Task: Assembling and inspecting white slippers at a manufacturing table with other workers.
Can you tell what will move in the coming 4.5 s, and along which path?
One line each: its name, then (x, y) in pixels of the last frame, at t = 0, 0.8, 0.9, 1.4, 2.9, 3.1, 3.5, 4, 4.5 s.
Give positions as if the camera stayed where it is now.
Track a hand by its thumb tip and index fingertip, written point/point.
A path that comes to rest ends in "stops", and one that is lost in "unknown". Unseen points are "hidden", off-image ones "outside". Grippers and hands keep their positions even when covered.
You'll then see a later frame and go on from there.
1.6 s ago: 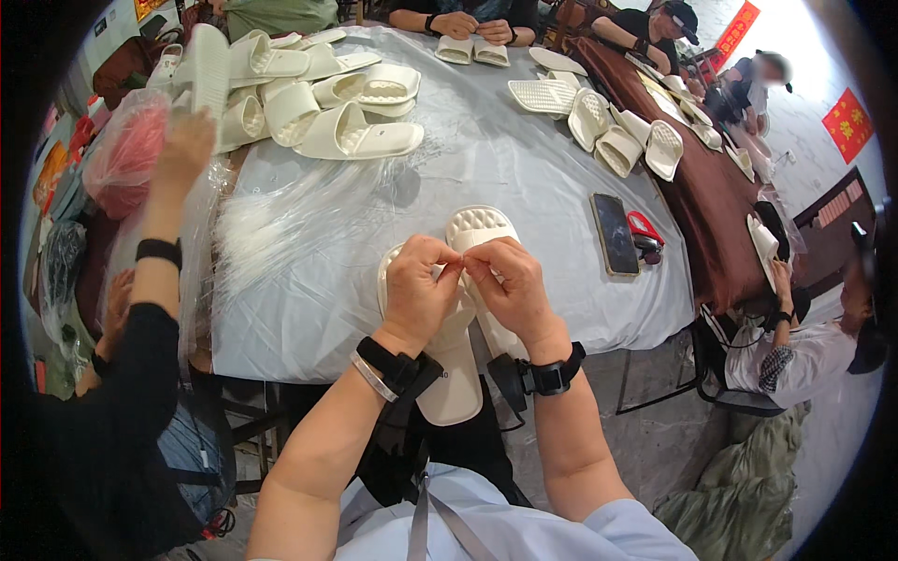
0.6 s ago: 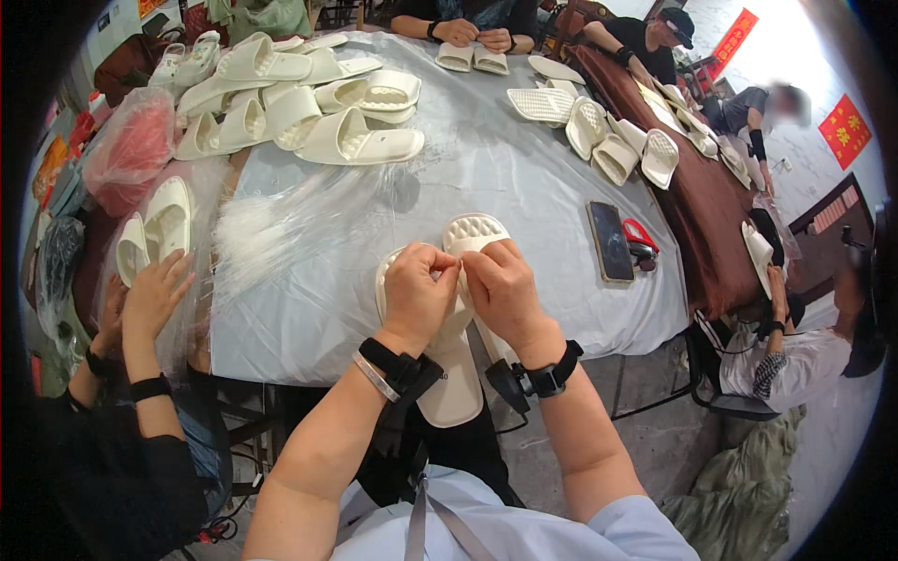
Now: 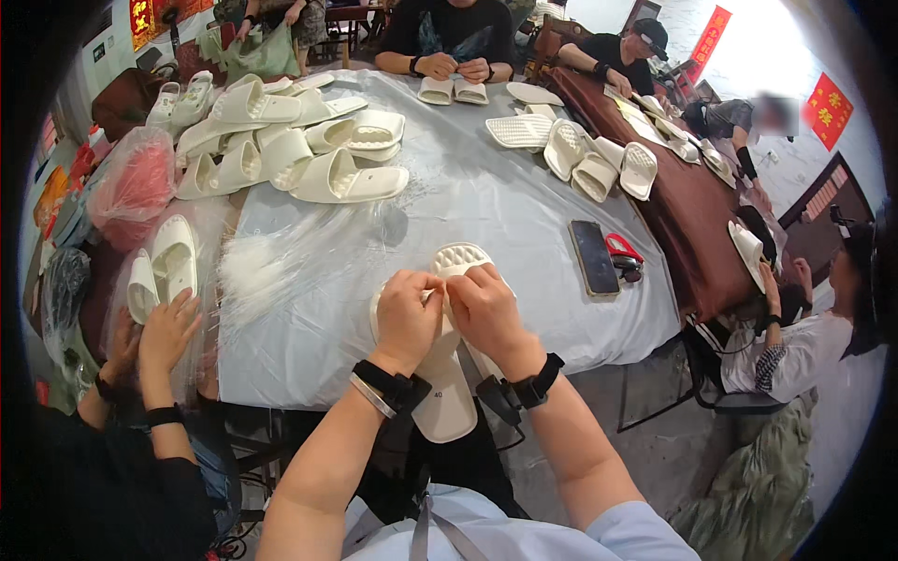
left hand: (437, 288)/(435, 286) (432, 290)/(431, 287) (432, 289)/(432, 287) (426, 289)/(427, 286) (431, 292)/(430, 287) (438, 296)/(434, 292) (442, 293)/(440, 292) (456, 289)/(450, 293) (462, 284)/(459, 290)
right hand: (457, 293)/(457, 294) (452, 292)/(453, 293) (452, 292)/(454, 294) (444, 295)/(449, 299) (445, 291)/(449, 291) (448, 290)/(451, 289) (450, 291)/(453, 289) (474, 284)/(478, 286) (477, 282)/(476, 283)

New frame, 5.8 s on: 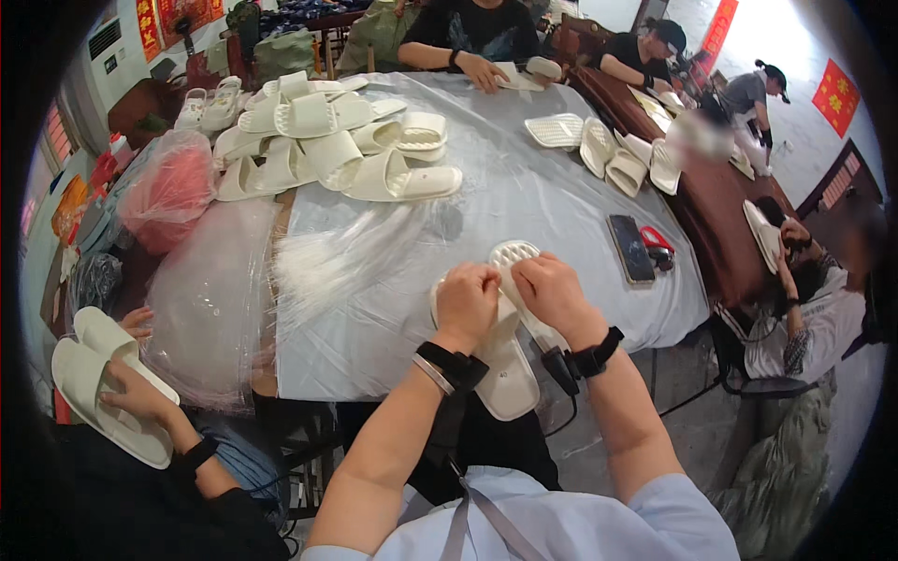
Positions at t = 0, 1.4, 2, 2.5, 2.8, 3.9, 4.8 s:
white slipper: (494, 356) (466, 355) (347, 138) (316, 187) stops
white slipper: (532, 295) (536, 324) (353, 65) hidden hidden hidden hidden
white slipper: hidden hidden (682, 169) (682, 169) (682, 169) (512, 237) (527, 267)
white slipper: hidden (700, 170) (700, 170) (700, 170) (694, 167) (589, 246) (500, 363)
left hand: (496, 279)/(493, 279) (510, 286)/(502, 264) (272, 102)/(280, 100) (376, 192)/(372, 193) (451, 258)/(449, 259) (518, 251)/(545, 265) (440, 317)/(488, 314)
right hand: (518, 276)/(521, 280) (552, 309)/(557, 298) (630, 251)/(641, 253) (669, 212)/(675, 210) (692, 205)/(697, 194) (596, 297)/(604, 278) (518, 396)/(520, 375)

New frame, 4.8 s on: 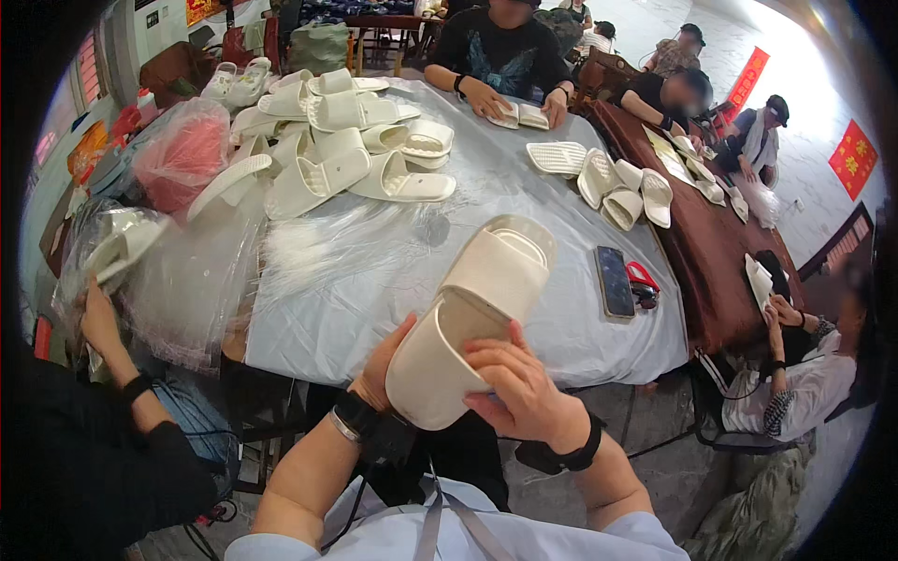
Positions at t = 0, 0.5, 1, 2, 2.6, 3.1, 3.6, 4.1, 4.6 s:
white slipper: (500, 278) (490, 296) (457, 319) (468, 324) stops
white slipper: (446, 358) (468, 403) (546, 297) (528, 318) (539, 315) stops
left hand: (408, 312)/(456, 318) (440, 320)/(492, 331) (453, 344)/(451, 329) (386, 313)/(390, 287) (385, 262)/(379, 266) (421, 307)/(415, 309) (419, 311)/(417, 310) (394, 293)/(386, 296) (437, 322)/(431, 319)
right hand: (465, 399)/(469, 377) (512, 400)/(519, 401) (577, 322)/(573, 322) (472, 361)/(496, 327) (431, 331)/(438, 289) (430, 330)/(433, 298) (451, 328)/(456, 324) (501, 307)/(511, 309) (472, 335)/(480, 329)

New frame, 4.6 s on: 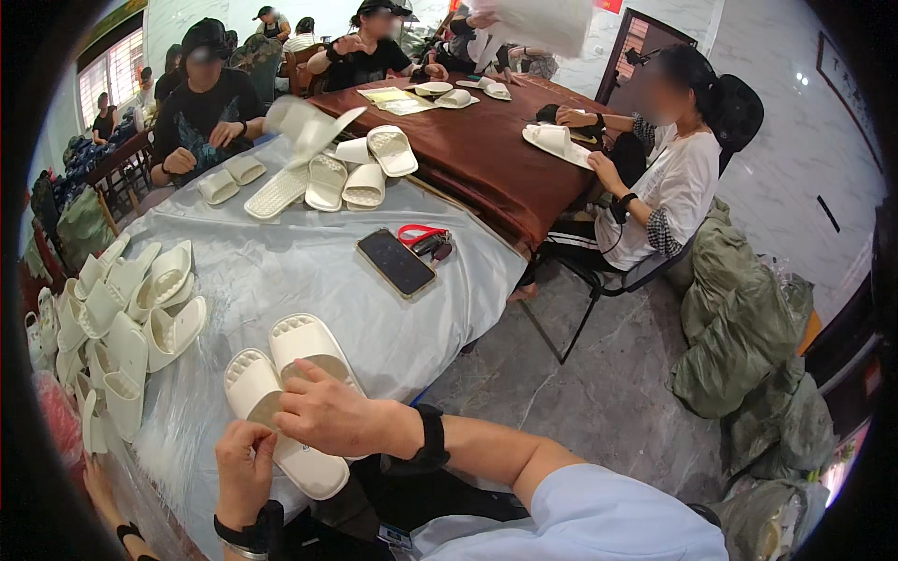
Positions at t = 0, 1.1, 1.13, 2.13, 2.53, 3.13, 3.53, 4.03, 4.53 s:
white slipper: (285, 426) (289, 440) (293, 439) (291, 436) (288, 440) (275, 429) (265, 415) (302, 440) (302, 440)
left hand: (270, 438)/(265, 439) (264, 407)/(248, 379) (266, 407)/(252, 380) (245, 411)/(254, 417) (241, 405)/(244, 408) (217, 384)/(217, 382) (220, 373)/(220, 377) (230, 344)/(226, 343) (292, 342)/(286, 346)
right hand: (298, 428)/(297, 421) (332, 438)/(333, 435) (334, 435)/(334, 431) (290, 422)/(292, 418) (309, 433)/(304, 427) (311, 503)/(309, 496) (270, 498)/(256, 487) (281, 351)/(273, 338) (347, 376)/(349, 373)

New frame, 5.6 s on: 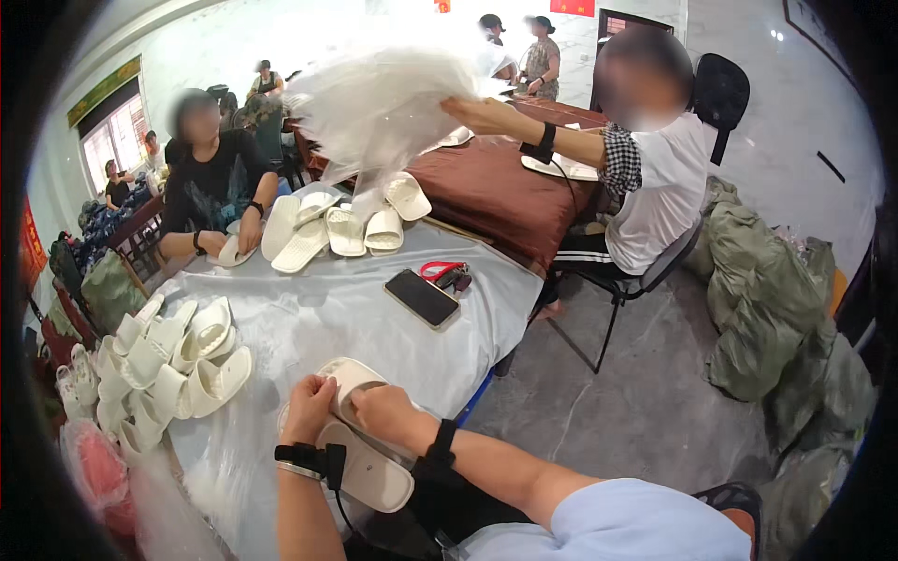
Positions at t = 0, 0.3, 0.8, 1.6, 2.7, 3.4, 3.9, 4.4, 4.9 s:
white slipper: (365, 400) (359, 401) (366, 403) (361, 414) hidden hidden hidden (405, 456) (405, 456)
stack of clear plastic bags: (390, 105) (390, 105) (390, 105) (390, 105) (390, 105) (390, 105) (408, 289) (420, 286) (374, 280)
left hand: (331, 380)/(332, 390) (329, 375)/(331, 383) (323, 383)/(322, 385) (308, 383)/(307, 385) (261, 383)/(251, 381) (397, 188)/(379, 160) (380, 401)/(380, 331) (385, 348)/(391, 319) (297, 288)/(297, 266)
right hand: (358, 412)/(365, 412) (360, 411)/(366, 410) (362, 415)/(367, 411) (325, 387)/(318, 378) (308, 392)/(310, 380) (357, 328)/(359, 319) (376, 322)/(376, 315) (334, 365)/(333, 361) (304, 397)/(306, 384)

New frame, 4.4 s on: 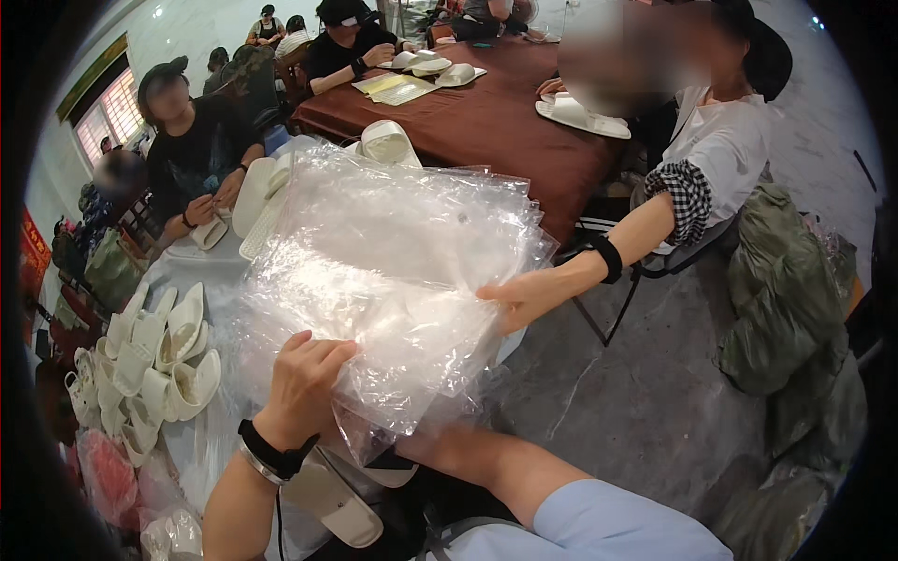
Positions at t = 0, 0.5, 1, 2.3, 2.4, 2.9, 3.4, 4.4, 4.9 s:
stack of clear plastic bags: (393, 288) (342, 286) (361, 290) (384, 254) (340, 233) (179, 244) (68, 401) (106, 436) (186, 531)
loose clear plastic bag: hidden hidden (523, 380) (497, 355) (419, 302) stops
left hand: (346, 379)/(350, 348) (238, 326)/(234, 302) (306, 334)/(311, 309) (381, 300)/(383, 290) (324, 277)/(330, 263) (126, 251)/(109, 217) unknown
right hand: (299, 388)/(299, 382) (284, 399)/(283, 387) (295, 404)/(293, 391) (308, 405)/(305, 396) unknown

